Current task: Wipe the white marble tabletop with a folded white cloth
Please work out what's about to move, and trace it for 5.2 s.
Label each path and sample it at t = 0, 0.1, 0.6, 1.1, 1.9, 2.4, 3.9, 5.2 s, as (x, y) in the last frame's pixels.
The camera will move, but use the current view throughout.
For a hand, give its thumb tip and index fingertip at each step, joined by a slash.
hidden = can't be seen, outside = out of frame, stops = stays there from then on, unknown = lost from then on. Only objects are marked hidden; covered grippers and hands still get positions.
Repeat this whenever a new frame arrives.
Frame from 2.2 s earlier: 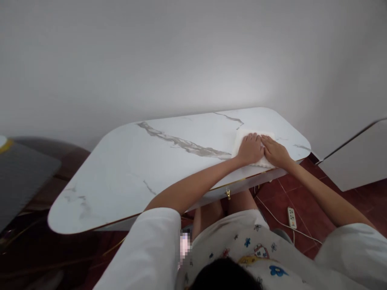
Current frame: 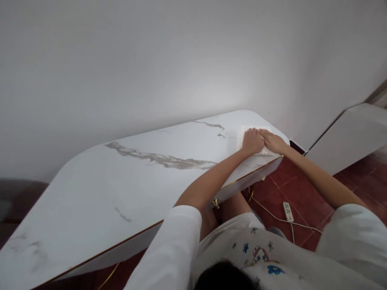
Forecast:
folded white cloth: (257, 141) (249, 137) (223, 120) (243, 122) (271, 132) (246, 116) (28, 231) (95, 153)
left hand: (260, 138)/(258, 132) (254, 134)/(252, 129) (228, 117)/(227, 115) (248, 120)/(248, 117) (275, 130)/(274, 127) (249, 113)/(249, 112) (30, 228)/(40, 207) (95, 150)/(100, 142)
right hand: (263, 139)/(256, 131) (257, 135)/(250, 128) (230, 118)/(225, 113) (251, 122)/(246, 116) (277, 131)/(273, 125) (252, 114)/(249, 110) (32, 222)/(24, 210) (99, 147)/(98, 144)

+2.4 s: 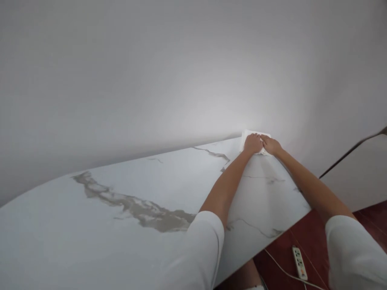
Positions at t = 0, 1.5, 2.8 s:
folded white cloth: (256, 143) outside (60, 188)
left hand: (260, 140)/(259, 138) outside (62, 185)/(75, 172)
right hand: (263, 141)/(259, 136) outside (66, 182)/(68, 175)

